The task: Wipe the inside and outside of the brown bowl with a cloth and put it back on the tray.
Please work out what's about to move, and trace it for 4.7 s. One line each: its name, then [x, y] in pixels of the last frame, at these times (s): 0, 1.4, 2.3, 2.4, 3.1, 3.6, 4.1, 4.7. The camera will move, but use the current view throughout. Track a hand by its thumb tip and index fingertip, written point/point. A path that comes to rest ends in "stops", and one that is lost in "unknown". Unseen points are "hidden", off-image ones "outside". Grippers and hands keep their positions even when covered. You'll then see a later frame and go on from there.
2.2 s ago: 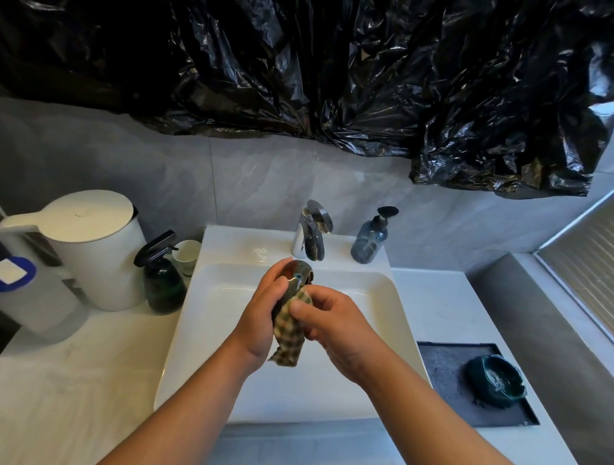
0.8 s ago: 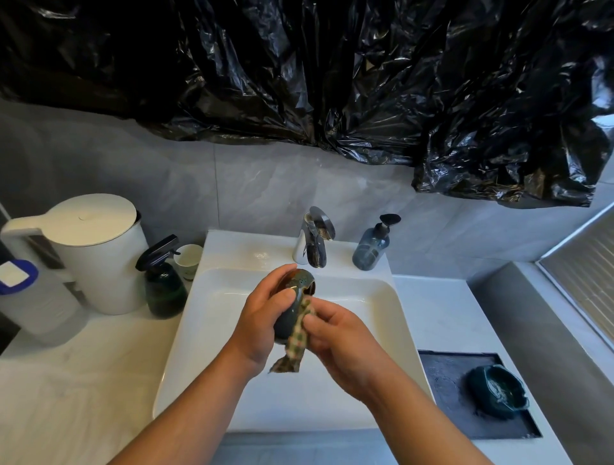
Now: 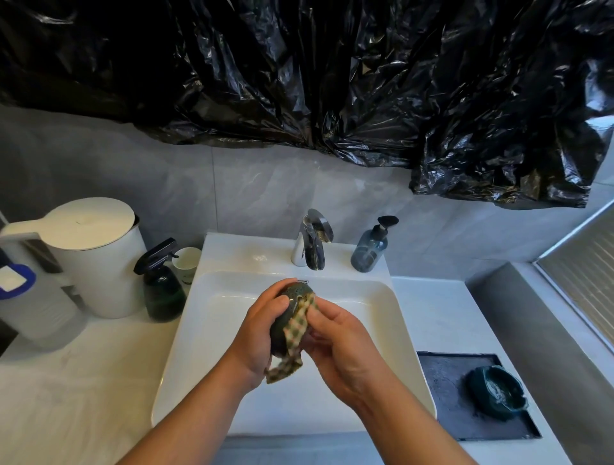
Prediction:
checkered cloth: [293, 337] [292, 324] [284, 348] [287, 347] [285, 348] [310, 353] [309, 334] [313, 334]
left hand: [297, 298]/[304, 286] [273, 298]/[296, 302] [276, 292]/[289, 280] [276, 294]/[291, 281] [285, 281]/[296, 268] [284, 274]/[307, 293] [290, 280]/[304, 297] [289, 274]/[314, 294]
right hand: [304, 310]/[287, 301] [308, 340]/[279, 303] [287, 347]/[265, 337] [290, 346]/[270, 330] [291, 330]/[280, 335] [296, 330]/[286, 328] [292, 345]/[284, 334] [303, 348]/[291, 338]

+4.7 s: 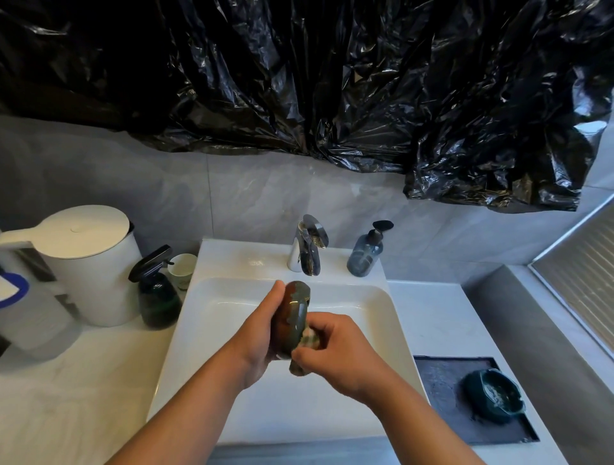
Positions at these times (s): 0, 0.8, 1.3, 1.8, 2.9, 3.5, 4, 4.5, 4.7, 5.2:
brown ceramic bowl: [291, 319] [292, 320] [293, 319] [285, 313] [287, 326] [286, 320] [289, 328] [286, 342] [285, 337] [291, 326]
checkered cloth: [308, 340] [308, 346] [305, 342] [298, 338] [309, 325] [278, 374] [303, 348] [317, 305] [315, 314] [293, 361]
left hand: [283, 281]/[309, 299] [278, 278]/[314, 302] [282, 285]/[306, 299] [274, 288]/[295, 285] [283, 297]/[302, 301] [292, 312]/[297, 288] [295, 318]/[301, 296] [281, 302]/[312, 324] [283, 304]/[308, 322] [298, 310]/[304, 291]
right hand: [298, 355]/[286, 345] [294, 348]/[283, 339] [293, 355]/[282, 342] [301, 346]/[277, 326] [312, 363]/[280, 322] [295, 346]/[284, 353] [313, 319]/[290, 315] [315, 355]/[283, 336] [312, 355]/[287, 336] [304, 330]/[293, 342]

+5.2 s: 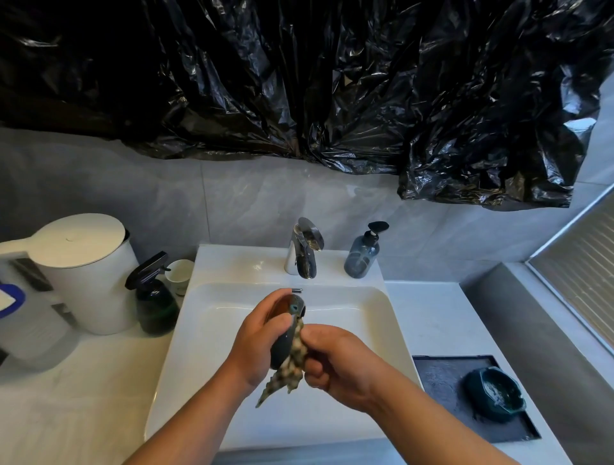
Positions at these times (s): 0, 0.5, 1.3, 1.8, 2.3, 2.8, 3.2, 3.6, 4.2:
brown ceramic bowl: [287, 330] [283, 331] [286, 331] [288, 334] [290, 331] [283, 337] [281, 341] [281, 339] [274, 344]
checkered cloth: [290, 364] [289, 360] [294, 346] [309, 345] [311, 374] [340, 338] [309, 334] [296, 316] [286, 324]
left hand: [293, 314]/[300, 294] [283, 315]/[294, 292] [281, 301]/[300, 304] [265, 295]/[306, 313] [275, 297]/[298, 306] [298, 326]/[283, 316] [273, 305]/[274, 327] [267, 306]/[282, 328] [266, 307]/[275, 331]
right hand: [300, 334]/[289, 346] [296, 346]/[282, 361] [296, 347]/[281, 349] [286, 354]/[284, 343] [314, 329]/[298, 330] [356, 334]/[327, 306] [316, 322]/[290, 306] [294, 335]/[283, 301] [294, 344]/[278, 304]

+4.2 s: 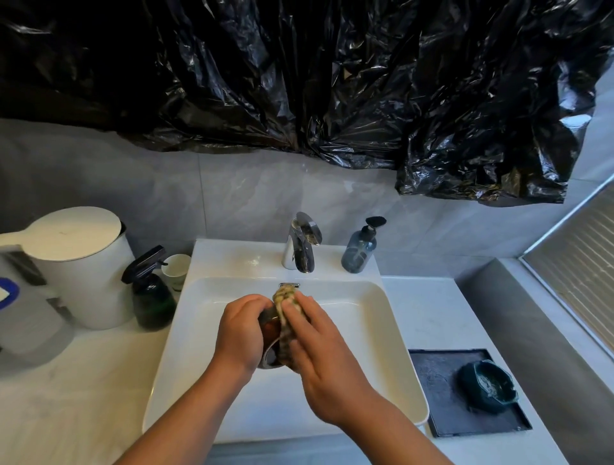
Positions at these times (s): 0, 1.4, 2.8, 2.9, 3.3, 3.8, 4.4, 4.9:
brown ceramic bowl: [272, 337] [281, 320] [308, 330] [306, 330] [305, 330] [287, 343] [293, 329] [293, 331]
checkered cloth: [285, 316] [297, 343] [321, 344] [317, 345] [320, 345] [293, 322] [313, 324] [314, 317]
left hand: [265, 300]/[274, 324] [247, 294]/[272, 297] [298, 312]/[310, 337] [299, 307]/[303, 336] [293, 308]/[305, 335] [289, 297]/[303, 324] [282, 300]/[314, 309] [286, 292]/[326, 307]
right hand: [293, 336]/[277, 297] [319, 300]/[300, 294] [324, 298]/[306, 283] [321, 301]/[304, 285] [332, 294]/[306, 290] [291, 318]/[285, 285] [286, 337]/[298, 286] [292, 317]/[297, 284]

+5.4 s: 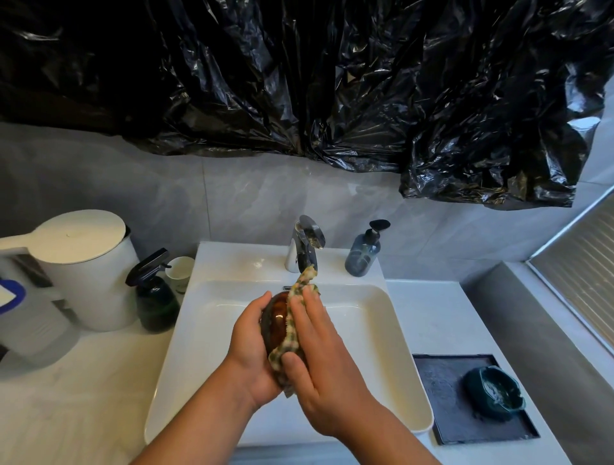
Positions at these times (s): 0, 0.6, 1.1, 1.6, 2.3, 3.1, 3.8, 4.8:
brown ceramic bowl: [278, 332] [294, 319] [284, 334] [274, 330] [288, 319] [220, 314] [195, 320] [220, 327]
checkered cloth: [292, 328] [302, 341] [294, 344] [287, 351] [301, 346] [268, 311] [249, 258] [250, 257]
left hand: [274, 293]/[315, 305] [290, 311]/[305, 288] [277, 305]/[318, 308] [259, 303]/[303, 313] [287, 283]/[293, 298] [199, 291]/[215, 300] [168, 308]/[188, 311] [194, 309]/[217, 316]
right hand: [285, 351]/[292, 292] [306, 329]/[302, 288] [302, 316]/[293, 282] [280, 367]/[288, 315] [312, 309]/[296, 305] [280, 293]/[268, 291] [258, 253]/[261, 253] [244, 306]/[233, 307]

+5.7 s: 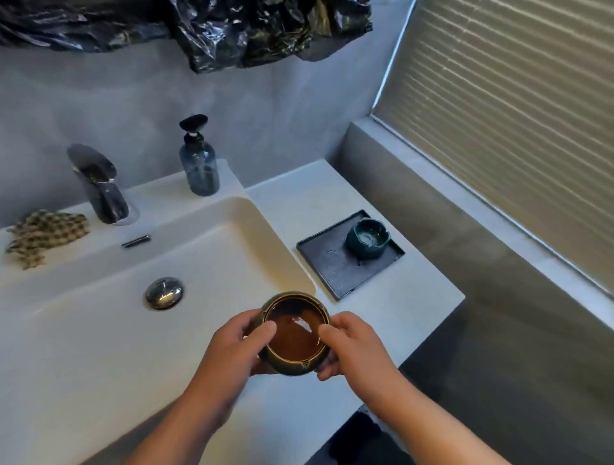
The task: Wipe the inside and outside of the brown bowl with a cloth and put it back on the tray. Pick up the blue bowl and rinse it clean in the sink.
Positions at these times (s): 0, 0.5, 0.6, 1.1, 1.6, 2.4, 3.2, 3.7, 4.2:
brown ceramic bowl: [294, 333] [400, 297] [422, 296] [439, 289] [387, 263] [344, 254] [338, 255] stops
left hand: [269, 323]/[279, 316] [379, 290]/[376, 282] [400, 290]/[397, 283] [420, 282]/[417, 278] [373, 267]/[372, 261] [336, 261]/[343, 256] [329, 255]/[315, 256] [378, 248]/[382, 253] [368, 242]/[367, 258]
right hand: [319, 326]/[318, 331] [421, 291]/[419, 294] [442, 290]/[441, 294] [454, 282]/[454, 287] [399, 251]/[392, 252] [352, 261]/[354, 265] [358, 257]/[366, 266] [389, 217]/[383, 219] [376, 225]/[386, 224]

